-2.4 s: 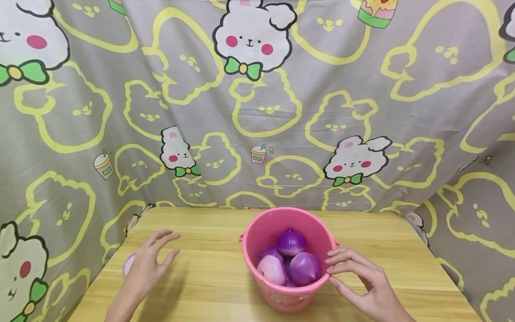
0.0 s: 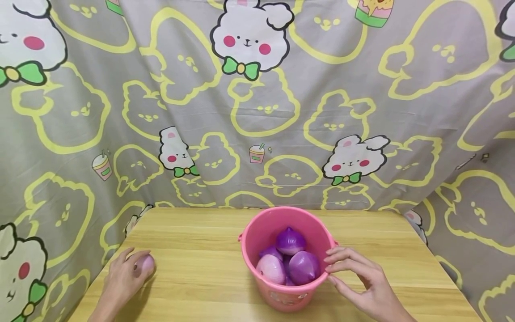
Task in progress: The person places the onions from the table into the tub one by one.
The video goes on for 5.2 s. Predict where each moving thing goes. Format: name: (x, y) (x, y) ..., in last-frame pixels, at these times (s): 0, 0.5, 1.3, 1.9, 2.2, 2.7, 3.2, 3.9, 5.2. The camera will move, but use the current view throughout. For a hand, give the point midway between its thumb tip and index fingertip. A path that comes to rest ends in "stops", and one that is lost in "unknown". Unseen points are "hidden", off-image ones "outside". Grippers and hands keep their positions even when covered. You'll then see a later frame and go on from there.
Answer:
pale purple onion: (141, 267) (141, 266) (145, 263) (148, 257) (150, 252) (152, 246) (155, 239) (161, 232) (174, 221)
left hand: (147, 264) (146, 266) (150, 263) (154, 254) (157, 250) (159, 243) (161, 238) (167, 231) (182, 220)

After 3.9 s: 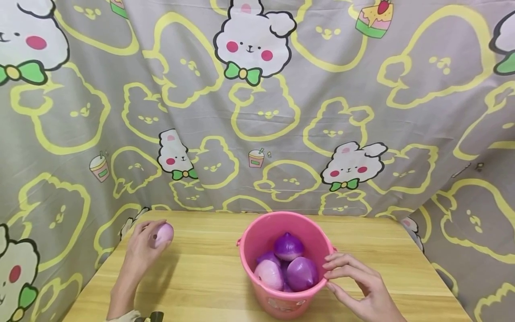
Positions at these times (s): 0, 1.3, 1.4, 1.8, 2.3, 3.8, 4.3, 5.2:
pale purple onion: (159, 235) (173, 224) (174, 223) (180, 223) (183, 220) (185, 212) (187, 210) (193, 210)
left hand: (165, 234) (180, 223) (181, 222) (187, 222) (190, 220) (194, 214) (195, 213) (201, 213)

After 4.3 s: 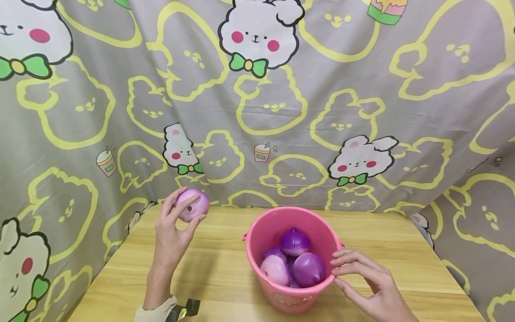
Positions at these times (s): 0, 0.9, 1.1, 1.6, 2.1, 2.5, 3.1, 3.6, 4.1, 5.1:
pale purple onion: (192, 206) (198, 206) (204, 206) (209, 208) (215, 209) (221, 211) (228, 211) (237, 215) (244, 217) (254, 222)
left hand: (200, 208) (207, 209) (211, 210) (217, 212) (222, 213) (227, 216) (233, 218) (241, 221) (248, 225) (259, 229)

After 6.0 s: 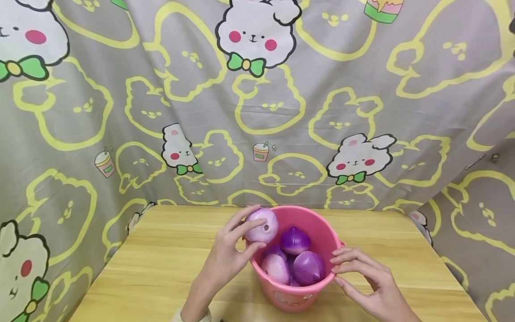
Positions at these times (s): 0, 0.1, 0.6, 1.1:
pale purple onion: (261, 225) (261, 226) (264, 229) (271, 234)

